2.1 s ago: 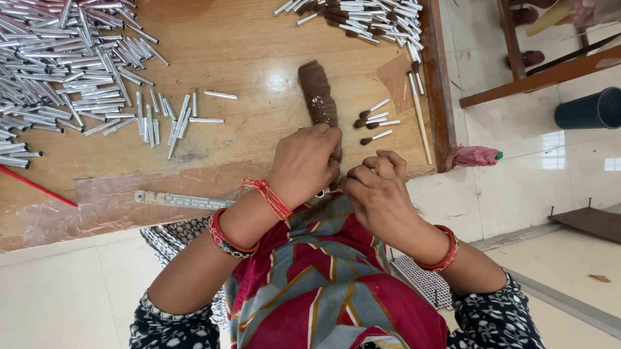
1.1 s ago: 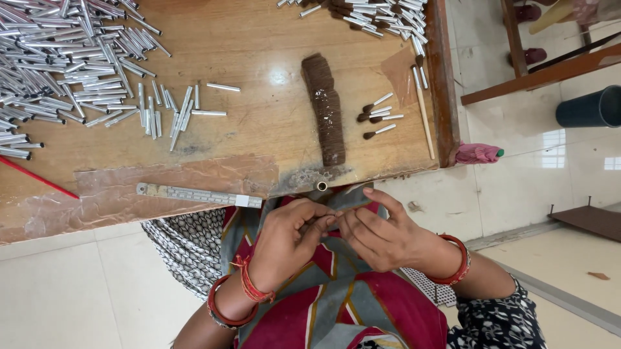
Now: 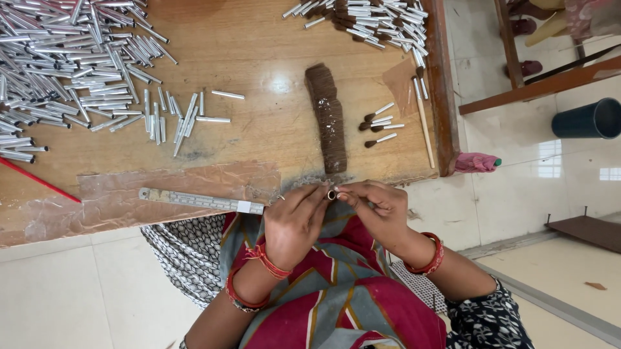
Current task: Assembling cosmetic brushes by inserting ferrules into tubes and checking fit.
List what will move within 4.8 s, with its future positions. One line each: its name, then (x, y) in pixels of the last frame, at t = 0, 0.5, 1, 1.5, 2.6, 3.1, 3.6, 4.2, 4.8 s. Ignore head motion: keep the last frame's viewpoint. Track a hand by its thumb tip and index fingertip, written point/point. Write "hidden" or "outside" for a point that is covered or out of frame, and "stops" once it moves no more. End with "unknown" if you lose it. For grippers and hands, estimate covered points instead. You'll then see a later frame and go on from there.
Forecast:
tuft of brown bristles: (331, 193) (333, 194) (331, 200) (334, 194) (329, 188) (327, 186) (338, 187) (333, 223) (337, 230)
left hand: (323, 200)/(325, 186) (321, 202)/(326, 189) (323, 208)/(317, 173) (315, 208)/(306, 185) (325, 197)/(321, 185) (322, 196)/(320, 184) (325, 208)/(318, 192) (328, 226)/(333, 227) (326, 230)/(324, 231)
right hand: (346, 196)/(342, 187) (336, 207)/(335, 182) (335, 214)/(340, 180) (334, 197)/(330, 180) (337, 196)/(330, 177) (330, 193)/(325, 177) (347, 190)/(343, 184) (347, 226)/(341, 220) (343, 240)/(332, 214)

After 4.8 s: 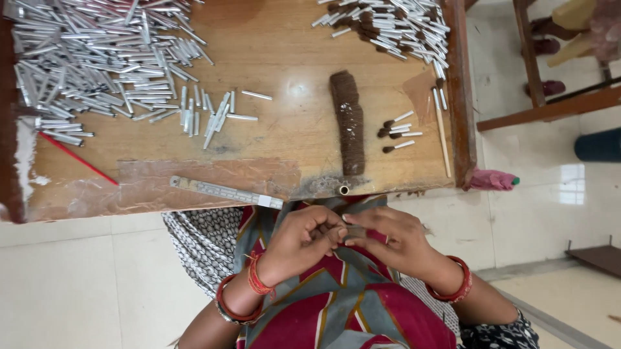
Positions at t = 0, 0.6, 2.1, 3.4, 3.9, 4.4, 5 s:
silver ferrule tube: hidden hidden (348, 223) (335, 215) (340, 219) (339, 211) (341, 207)
tuft of brown bristles: (352, 231) (346, 223) (354, 225) (324, 211) (331, 217) hidden hidden
left hand: (342, 230)/(339, 231) (329, 213)/(331, 215) (337, 217)/(336, 212) (327, 217)/(324, 210) (331, 218)/(331, 213) (329, 216)/(326, 209) (334, 216)/(334, 206)
right hand: (357, 241)/(349, 215) (360, 233)/(354, 224) (359, 229)/(358, 221) (349, 237)/(359, 193) (358, 232)/(356, 216) (347, 233)/(352, 207) (354, 220)/(355, 208)

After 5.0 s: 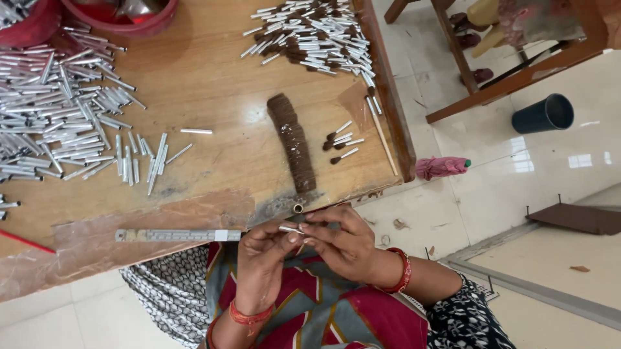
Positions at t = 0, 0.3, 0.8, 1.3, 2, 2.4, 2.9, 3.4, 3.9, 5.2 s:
silver ferrule tube: (291, 230) (269, 216) (257, 211) (274, 215) (288, 214) (297, 220) (303, 217) (295, 226) (255, 237) (298, 189)
thin wooden stick: (382, 137) (385, 133) (324, 209) (323, 220) (385, 144) (379, 141) stops
tuft of brown bristles: hidden hidden hidden hidden (295, 214) (295, 219) (298, 218) (292, 223) (245, 238) (287, 190)
left hand: (292, 236)/(291, 226) (271, 224)/(267, 213) (261, 214)/(258, 207) (275, 219)/(271, 211) (295, 222)/(290, 211) (302, 230)/(298, 220) (307, 232)/(303, 224) (301, 239)/(289, 226) (249, 255)/(241, 251) (236, 235)/(222, 224)
right hand: (311, 237)/(309, 226) (375, 135)/(383, 114) (331, 217)/(309, 203) (322, 226)/(302, 214) (378, 161)/(375, 138) (308, 223)/(305, 211) (310, 218)/(313, 215) (305, 233)/(306, 222) (275, 240)/(266, 230) (323, 198)/(307, 183)

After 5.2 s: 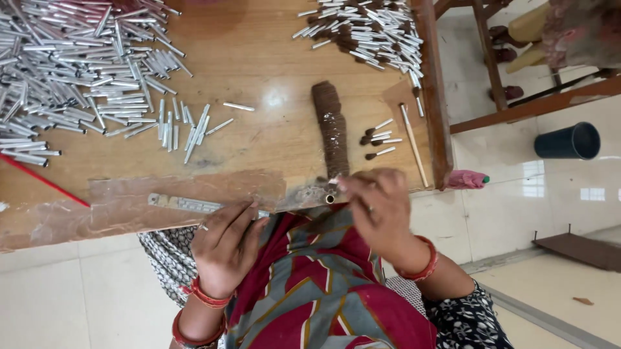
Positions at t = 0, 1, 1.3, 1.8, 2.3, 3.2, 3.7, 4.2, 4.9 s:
small brass bristle mould: (330, 199) (330, 199) (330, 199) (330, 199) (330, 199) (330, 199) (330, 199) (339, 202) (338, 209)
silver ferrule tube: (335, 181) (389, 146) stops
tuft of brown bristles: (322, 180) (373, 147) stops
tuft of brown bristles: hidden (348, 182) (348, 183) (348, 190) (342, 194) (344, 228) (312, 225) (337, 199) (338, 207)
left hand: (264, 218)/(254, 205) (341, 179)/(342, 164) (339, 183)/(338, 170) (340, 184)/(335, 172) (326, 186)/(313, 176) (332, 228)/(332, 227) (327, 227)/(327, 227) (332, 208)/(334, 195) (329, 217)/(325, 183)
right hand: (354, 194)/(343, 177) (367, 200)/(351, 189) (354, 198)/(350, 191) (357, 202)/(351, 195) (358, 205)/(348, 195) (344, 241)/(344, 217) (351, 225)/(350, 216) (346, 203)/(343, 196) (343, 221)/(343, 194)

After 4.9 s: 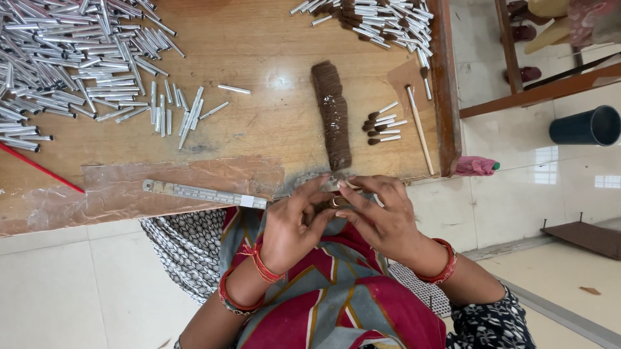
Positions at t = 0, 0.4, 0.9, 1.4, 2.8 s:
tuft of brown bristles: (337, 200) (331, 203) (332, 197) (332, 193) (330, 189)
left hand: (328, 209)/(322, 175) (326, 216)/(315, 170) (324, 212)/(316, 167) (330, 208)/(317, 185) (324, 199)/(322, 188)
right hand: (342, 213)/(342, 186) (341, 222)/(336, 194) (336, 207)/(332, 188) (336, 197)/(331, 182) (332, 193)/(330, 183)

